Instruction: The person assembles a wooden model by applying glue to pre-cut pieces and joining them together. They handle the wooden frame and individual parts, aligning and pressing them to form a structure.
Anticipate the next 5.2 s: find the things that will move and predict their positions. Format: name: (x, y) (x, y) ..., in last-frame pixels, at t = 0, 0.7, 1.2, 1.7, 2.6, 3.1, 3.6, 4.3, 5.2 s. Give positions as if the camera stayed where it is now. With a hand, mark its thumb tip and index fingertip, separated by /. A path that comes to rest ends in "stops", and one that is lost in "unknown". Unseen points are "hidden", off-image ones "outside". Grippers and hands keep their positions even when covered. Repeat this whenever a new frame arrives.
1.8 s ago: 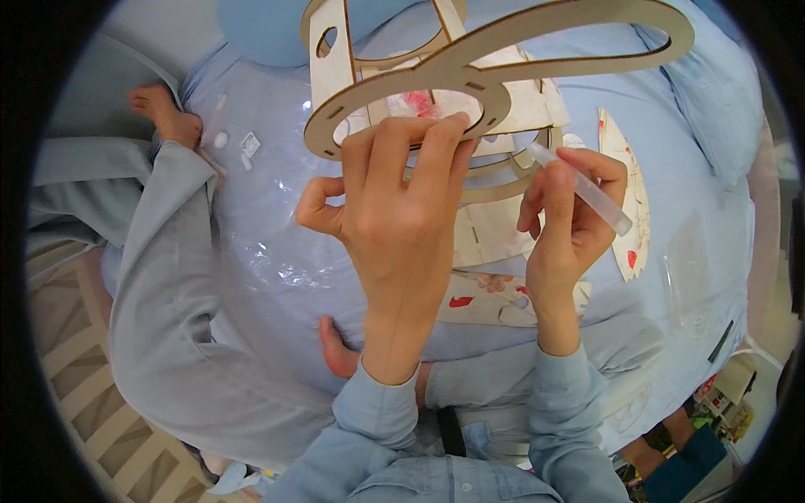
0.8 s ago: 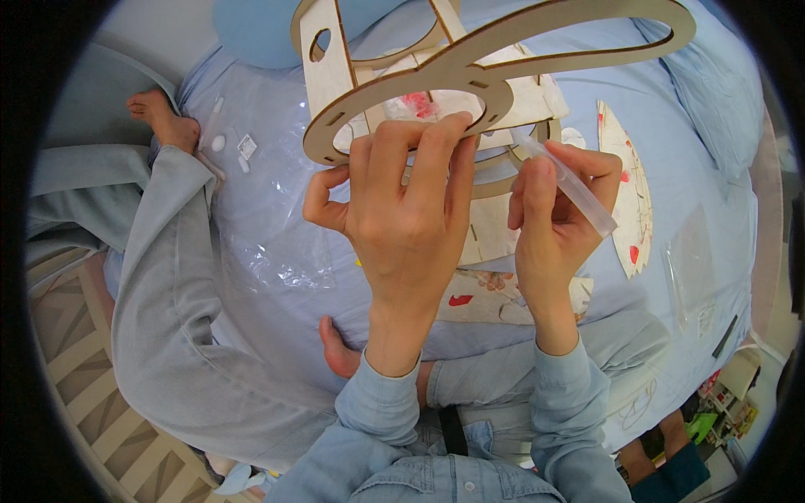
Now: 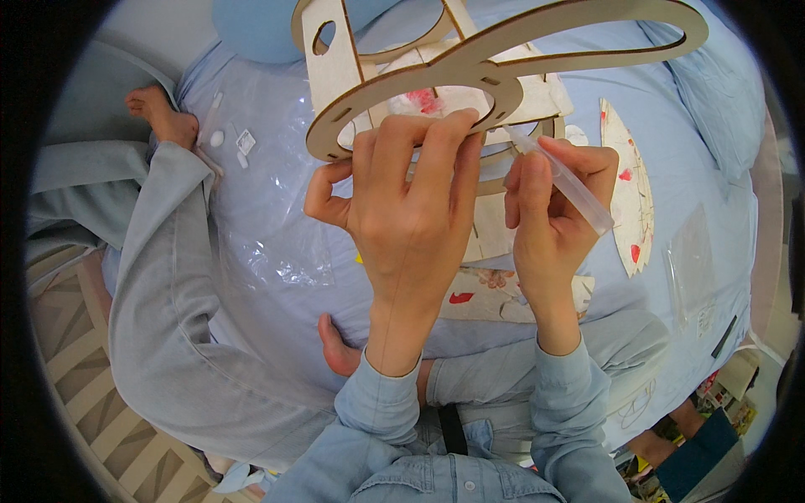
translucent glue tube: (566, 182) (563, 183) (565, 186) (572, 187) (551, 189) (598, 184) (608, 164) (636, 152) (562, 200)
left hand: (466, 142)/(466, 126) (473, 143)/(477, 119) (475, 141)/(476, 120) (482, 142)/(483, 122) (468, 146)/(480, 123) (469, 143)/(468, 119) (466, 142)/(465, 128) (464, 144)/(462, 127) (460, 147)/(451, 133)
right hand: (519, 162)/(535, 148) (524, 156)/(535, 144) (531, 154)/(541, 144) (542, 157)/(550, 145) (516, 161)/(526, 151) (576, 157)/(581, 141) (594, 149)/(592, 134) (648, 144)/(628, 139) (518, 169)/(544, 177)

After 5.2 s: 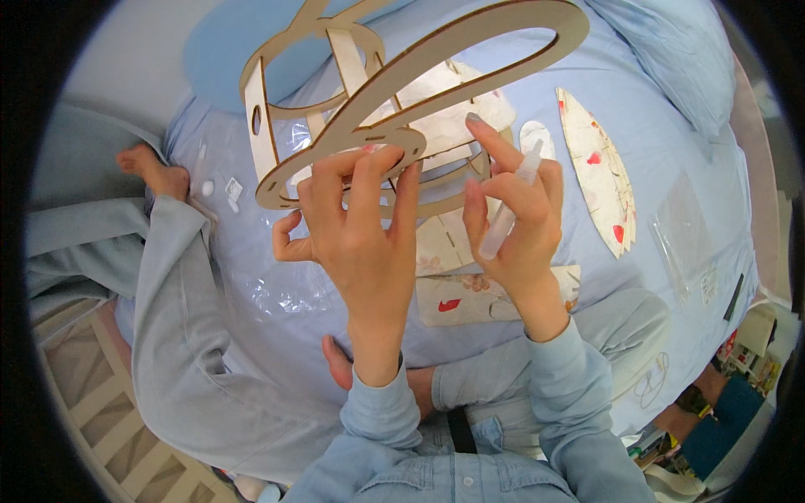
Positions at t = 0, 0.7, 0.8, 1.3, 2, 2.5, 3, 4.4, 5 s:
translucent glue tube: (512, 201) (525, 198) (525, 201) (510, 218) (495, 225) (519, 230) (510, 232) (536, 234) (509, 221)
left hand: (411, 170)/(397, 161) (412, 169)/(399, 167) (412, 170)/(403, 164) (411, 167)/(405, 163) (413, 169)/(407, 164) (396, 179)/(382, 175) (394, 190)/(372, 179) (442, 172)/(382, 155) (447, 174)/(386, 154)
right hand: (468, 180)/(486, 184) (481, 172)/(499, 171) (483, 172)/(503, 172) (472, 189)/(482, 197) (459, 204)/(472, 211) (477, 191)/(487, 213) (481, 193)/(486, 217) (486, 199)/(504, 204) (473, 204)/(483, 199)

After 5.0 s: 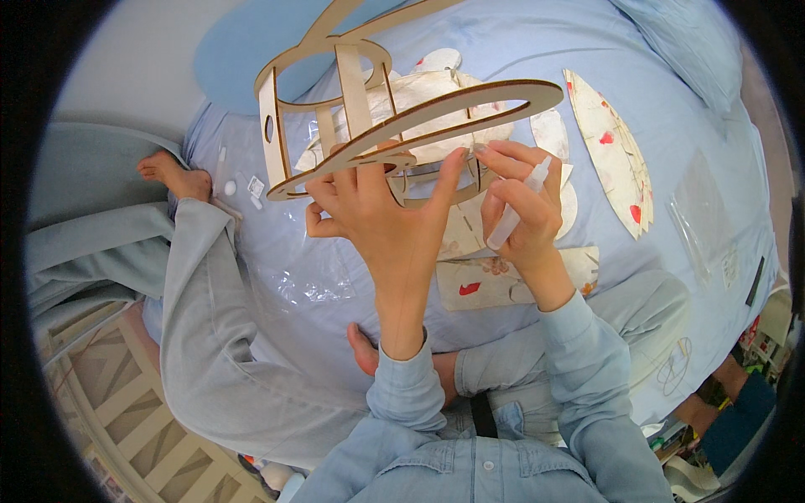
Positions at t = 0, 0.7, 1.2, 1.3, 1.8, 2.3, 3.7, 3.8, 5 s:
wooden rabbit lantern frame: (392, 113) (391, 115) (390, 113) (390, 114) (389, 111) (387, 104) (381, 99) (381, 98) (388, 107)
translucent glue tube: (519, 204) (534, 208) (513, 216) (509, 221) (488, 220) (496, 206) (470, 212) (468, 210) (505, 205)
left hand: (457, 160)/(396, 145) (454, 167)/(400, 161) (443, 168)/(398, 173) (441, 169)/(398, 169) (420, 169)/(398, 161) (401, 157)/(395, 125) (390, 151)/(387, 114) (390, 152)/(388, 114) (417, 144)/(392, 135)
right hand: (484, 189)/(492, 183) (488, 186)/(505, 184) (481, 190)/(481, 199) (479, 193)/(481, 207) (461, 198)/(466, 213) (480, 175)/(485, 199) (447, 179)/(447, 199) (448, 178)/(448, 198) (482, 181)/(487, 197)

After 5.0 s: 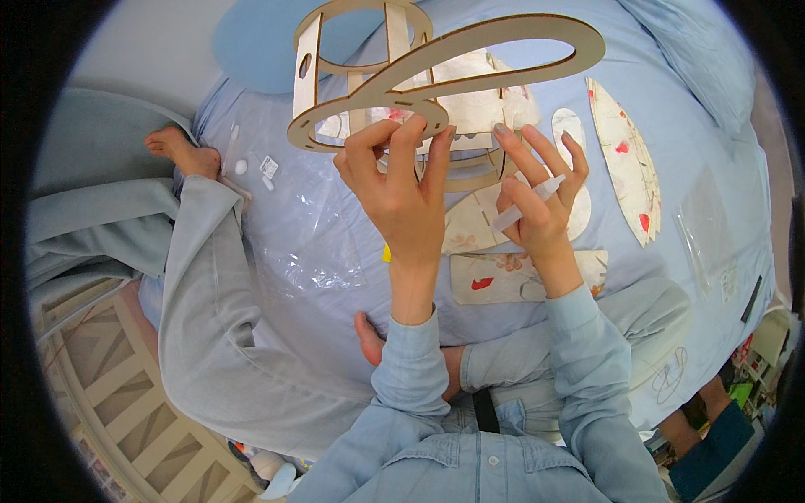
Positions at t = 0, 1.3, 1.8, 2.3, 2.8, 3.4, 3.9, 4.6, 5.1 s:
wooden rabbit lantern frame: (423, 96) (392, 99) (415, 112) (409, 86) (425, 88) (422, 91) (424, 95) (428, 87) (414, 89)
translucent glue tube: (528, 202) (590, 142) (586, 142) (599, 138) (596, 140) (534, 155) (504, 162) (447, 185) (445, 154)
left hand: (448, 135)/(427, 122) (377, 157)/(362, 141) (366, 138)/(346, 108) (353, 65)/(357, 51) (373, 72)/(374, 47) (411, 158)/(359, 102) (393, 180)/(389, 151) (398, 169)/(385, 149) (404, 158)/(387, 154)
right hand: (506, 177)/(512, 192) (568, 122)/(573, 111) (571, 117)/(565, 109) (588, 111)/(580, 107) (586, 112)/(573, 109) (518, 141)/(512, 131) (483, 154)/(488, 141) (436, 186)/(409, 171) (448, 161)/(408, 143)

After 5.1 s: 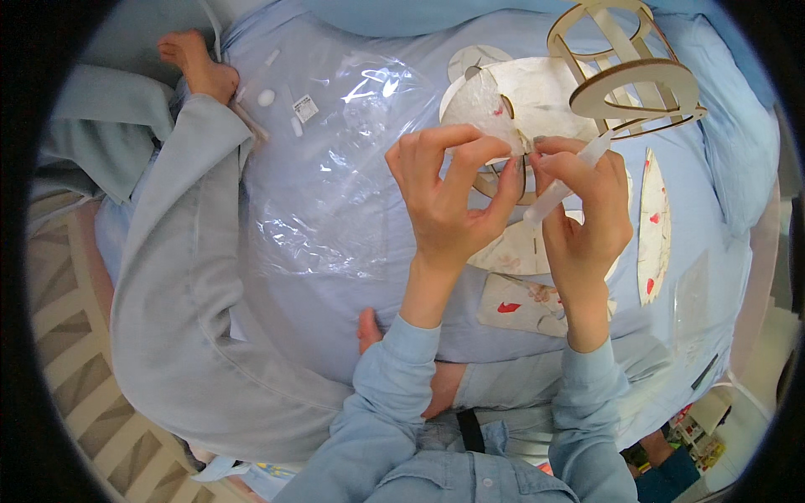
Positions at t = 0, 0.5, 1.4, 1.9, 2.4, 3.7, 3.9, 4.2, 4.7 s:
wooden rabbit lantern frame: (560, 101) (558, 96) (558, 98) (565, 96) (571, 104) (571, 102) (565, 95) (572, 99) (574, 93)
translucent glue tube: (566, 180) (563, 180) (538, 216) (563, 230) (631, 235) (631, 192) (635, 189) (638, 193) (646, 190)
left hand: (503, 161)/(498, 151) (493, 160)/(510, 142) (492, 173)/(505, 153) (471, 187)/(501, 155) (492, 171)/(504, 145) (517, 148)/(524, 135) (516, 145)/(523, 132) (515, 144)/(524, 134) (525, 145)/(528, 135)
right hand: (553, 185)/(544, 155) (545, 183)/(540, 158) (517, 195)/(523, 195) (527, 211)/(542, 204) (580, 199)/(634, 192) (611, 178)/(614, 162) (618, 176)/(614, 155) (614, 195)/(613, 181) (623, 179)/(624, 160)

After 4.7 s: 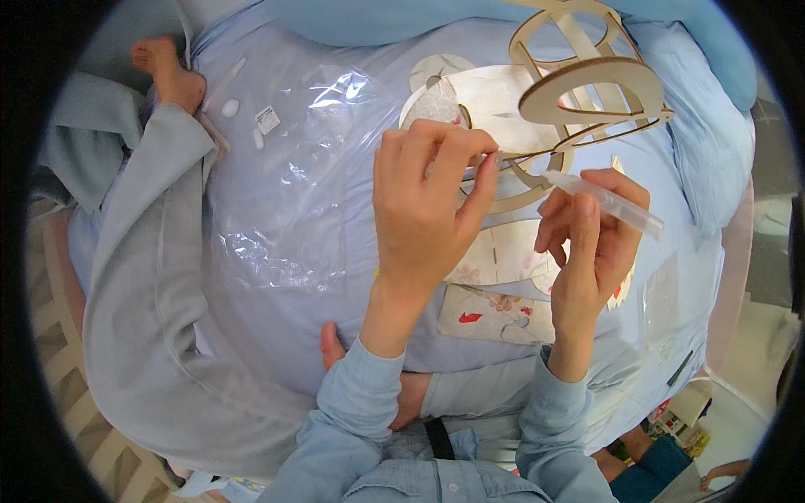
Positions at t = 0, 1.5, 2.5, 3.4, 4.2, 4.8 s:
translucent glue tube: (606, 201) (597, 187) (573, 198) (582, 198) (618, 219) (539, 264)
right hand: (582, 192)/(584, 172) (574, 167)/(577, 177) (536, 177)/(540, 181) (552, 177)/(554, 186) (611, 208)/(607, 179) (500, 228)/(526, 230)

